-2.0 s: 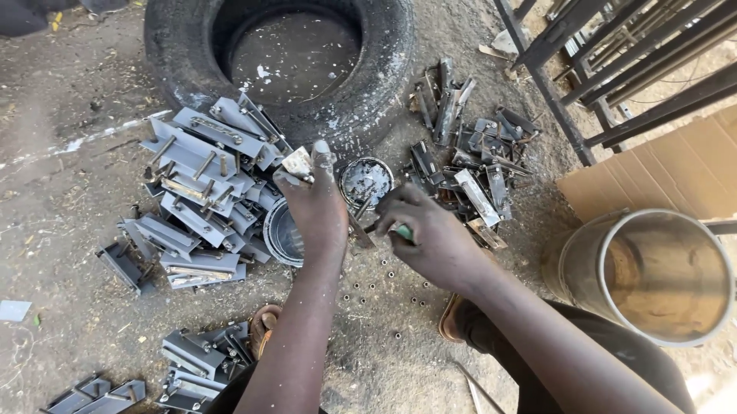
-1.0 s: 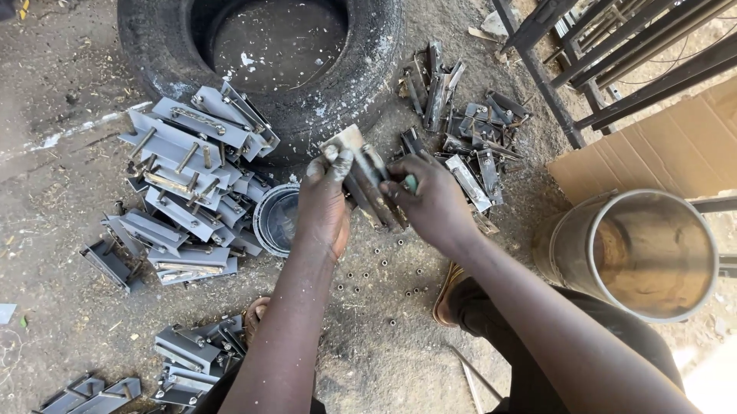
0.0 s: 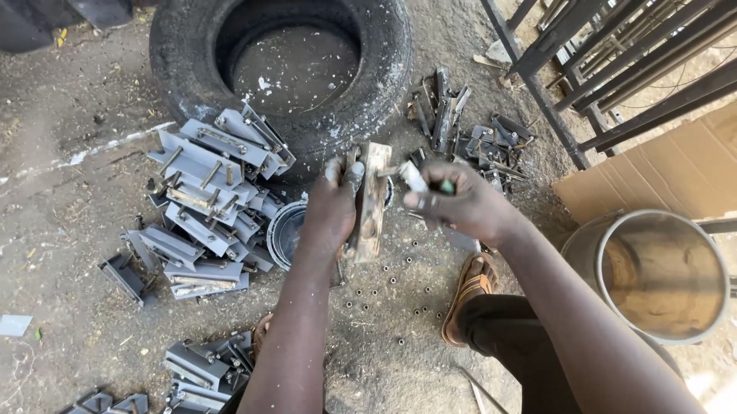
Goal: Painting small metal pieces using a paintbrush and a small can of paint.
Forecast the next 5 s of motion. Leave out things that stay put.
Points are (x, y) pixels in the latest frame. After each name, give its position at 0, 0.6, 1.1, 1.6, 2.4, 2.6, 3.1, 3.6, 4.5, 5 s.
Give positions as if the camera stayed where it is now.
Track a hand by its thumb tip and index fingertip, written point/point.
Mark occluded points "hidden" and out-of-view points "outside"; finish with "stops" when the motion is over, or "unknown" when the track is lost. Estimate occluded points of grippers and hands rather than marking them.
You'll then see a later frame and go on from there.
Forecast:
metal angle bracket with holes: (368, 201) (356, 211) (380, 195) (369, 197) (344, 215) (362, 232) (371, 249) (360, 157) (148, 249) (136, 230)
paintbrush with green-tipped handle: (454, 210) (432, 201) (414, 202) (419, 204) (426, 205) (437, 198) (455, 234) (414, 251) (352, 251) (310, 227)
square metal U-bolt: (412, 179) (402, 191) hidden hidden hidden hidden hidden hidden (366, 253) (366, 253)
square metal U-bolt: hidden (345, 206) (368, 187) (384, 175) (415, 189) (419, 176) (353, 332) stops
left hand: (365, 170)/(364, 169) (346, 182)/(342, 191) (362, 193)/(359, 191) (356, 191)/(356, 183) (329, 174)/(320, 181) (359, 187)/(362, 192) (376, 215)/(376, 220) (387, 224)/(381, 208) (169, 284)/(179, 271) (140, 274)/(144, 254)
right hand: (408, 196)/(419, 203) (400, 214)/(413, 194) (384, 219)/(393, 212) (387, 210)/(396, 204) (412, 216)/(414, 220) (414, 202)/(419, 199) (395, 220)/(387, 206) (410, 179)/(406, 180) (343, 249)/(357, 266) (307, 235)/(311, 230)

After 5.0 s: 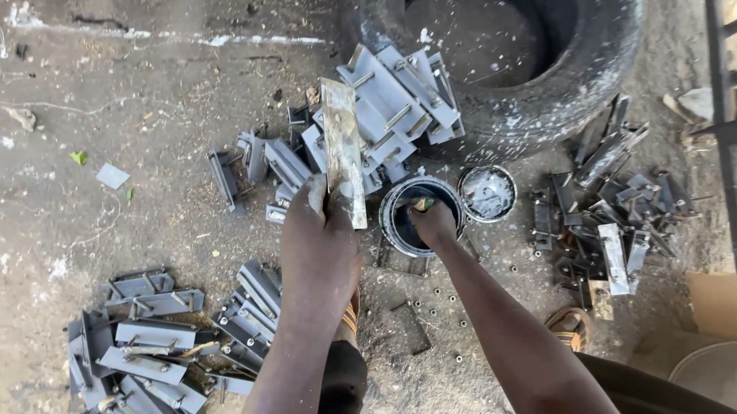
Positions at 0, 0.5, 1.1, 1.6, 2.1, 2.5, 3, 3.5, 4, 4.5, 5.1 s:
metal angle bracket with holes: (343, 153) (365, 156) (392, 152) (438, 140) (552, 193) (612, 195) (609, 197) (606, 190) (611, 175) (614, 189) (628, 176)
paintbrush with green-tipped handle: (421, 207) (431, 205) (467, 226) (488, 208) (706, 201) outside outside outside outside outside outside
left hand: (339, 206)/(329, 181) (361, 208)/(351, 185) (400, 189)/(391, 172) (430, 190)/(412, 170) (514, 234)/(502, 194) (557, 221)/(548, 190) (554, 225)/(544, 195) (572, 219)/(561, 202) (540, 208)/(565, 209) (533, 228)/(549, 232) (560, 203)/(557, 226)
right hand: (417, 214)/(419, 210) (432, 208)/(428, 197) (457, 228)/(461, 240) (497, 221)/(489, 201) (720, 205)/(713, 178) outside outside outside outside outside outside

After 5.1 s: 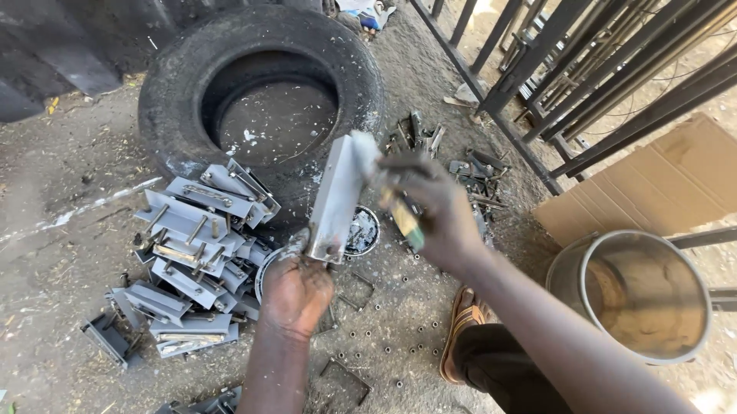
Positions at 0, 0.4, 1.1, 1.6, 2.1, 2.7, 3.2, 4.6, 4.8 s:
metal angle bracket with holes: (339, 198) (327, 192) (311, 177) (310, 176) (318, 180) (339, 190) (332, 200) (343, 203) (340, 206)
paintbrush with green-tipped handle: (389, 193) (389, 176) (380, 194) (377, 205) (385, 209) (391, 196) (409, 199) (400, 177) (442, 135)
left hand: (305, 238)/(312, 254) (291, 248)/(303, 241) (297, 234)/(300, 226) (292, 231)/(298, 219) (302, 235)/(300, 224) (309, 236)/(316, 224) (307, 241)/(308, 243) (312, 247)/(317, 234) (306, 234)/(307, 224)
right hand: (397, 186)/(387, 168) (375, 217)/(361, 210) (378, 195)/(371, 182) (378, 213)/(367, 191) (387, 209)/(380, 193) (396, 197)/(378, 185) (407, 207)/(390, 198) (399, 178)/(389, 166) (438, 141)/(436, 124)

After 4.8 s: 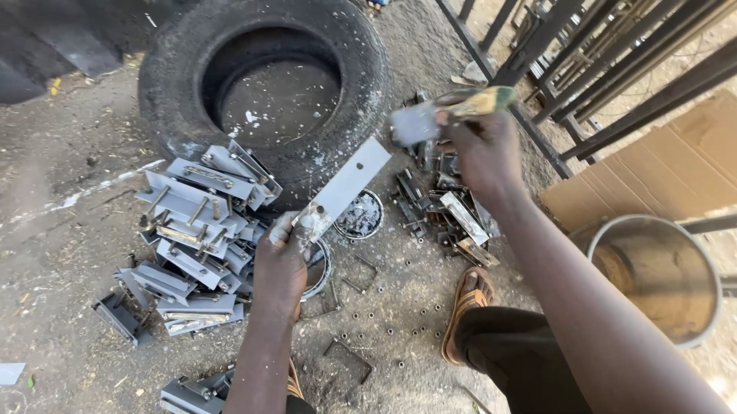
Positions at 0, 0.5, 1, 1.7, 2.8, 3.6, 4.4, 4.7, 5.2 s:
metal angle bracket with holes: (342, 190) (354, 191) (351, 190) (332, 187) (336, 229) (327, 212) (161, 247) (151, 245) (168, 235)
paintbrush with green-tipped handle: (447, 114) (444, 122) (450, 124) (414, 131) (356, 217) (333, 241) (304, 248) (290, 254) (300, 253)
left hand: (307, 218)/(309, 208) (323, 225)/(327, 214) (307, 223)/(313, 212) (289, 242)/(260, 242) (323, 257)/(325, 243) (312, 256)/(320, 256) (144, 277)/(164, 269) (137, 271)/(156, 261) (150, 268)/(183, 266)
right hand: (443, 120)/(441, 103) (446, 127)/(438, 112) (445, 130)/(439, 111) (415, 147)/(416, 112) (363, 230)/(368, 223) (344, 244)/(344, 238) (304, 256)/(310, 246) (290, 261)/(294, 270) (296, 259)/(306, 257)

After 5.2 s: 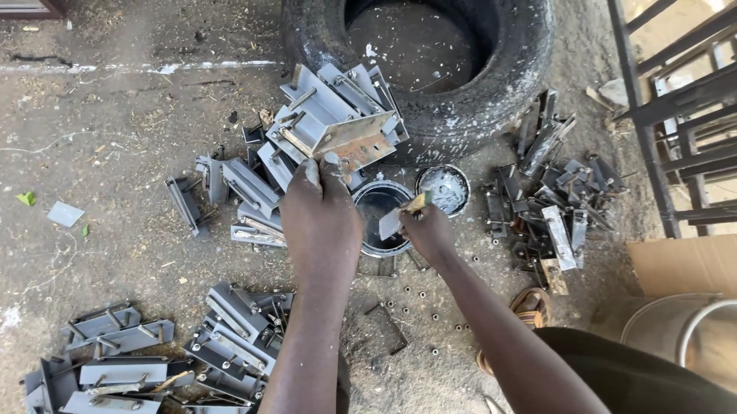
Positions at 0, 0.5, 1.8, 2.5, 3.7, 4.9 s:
metal angle bracket with holes: (352, 143) (378, 148) (505, 175) (494, 162) (489, 152) (495, 161)
paintbrush with green-tipped handle: (405, 212) (393, 241) (548, 160) (601, 141) (609, 136) (649, 124)
left hand: (327, 171)/(347, 181) (345, 174)/(361, 180) (468, 188)/(468, 202) (454, 184)/(454, 199) (442, 174)/(429, 190) (442, 183)/(437, 193)
right hand: (403, 217)/(406, 217) (405, 263)/(402, 251) (553, 171)/(554, 151) (603, 159)/(608, 143) (609, 159)/(615, 130) (646, 151)/(651, 115)

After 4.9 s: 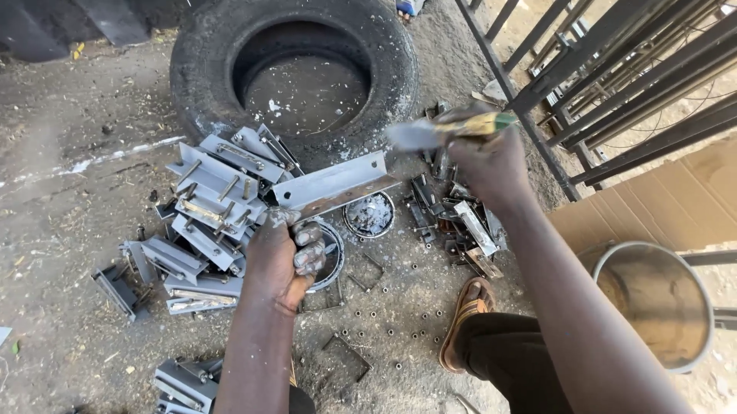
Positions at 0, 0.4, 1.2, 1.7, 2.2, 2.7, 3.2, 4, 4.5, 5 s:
metal angle bracket with holes: (335, 187) (339, 190) (349, 189) (343, 191) (342, 196) (346, 191) (338, 183) (326, 171) (331, 168) (298, 177)
paintbrush with green-tipped handle: (447, 130) (410, 146) (404, 156) (365, 175) (355, 193) (374, 174) (389, 148) (441, 121) (473, 116) (430, 136)
left hand: (297, 216)/(291, 227) (301, 210)/(312, 219) (309, 207)/(312, 209) (312, 204)/(332, 214) (321, 209)/(339, 207) (311, 207)/(332, 210) (311, 202)/(325, 210) (302, 197)/(306, 210) (311, 198)/(330, 211) (267, 232)/(274, 222)
right hand: (453, 150)/(446, 123) (410, 161)/(417, 128) (400, 178)/(399, 152) (378, 204)/(363, 181) (357, 214)/(345, 177) (384, 193)/(374, 168) (391, 169)/(382, 141) (437, 146)/(437, 124) (477, 122)/(477, 112) (426, 155)/(432, 135)

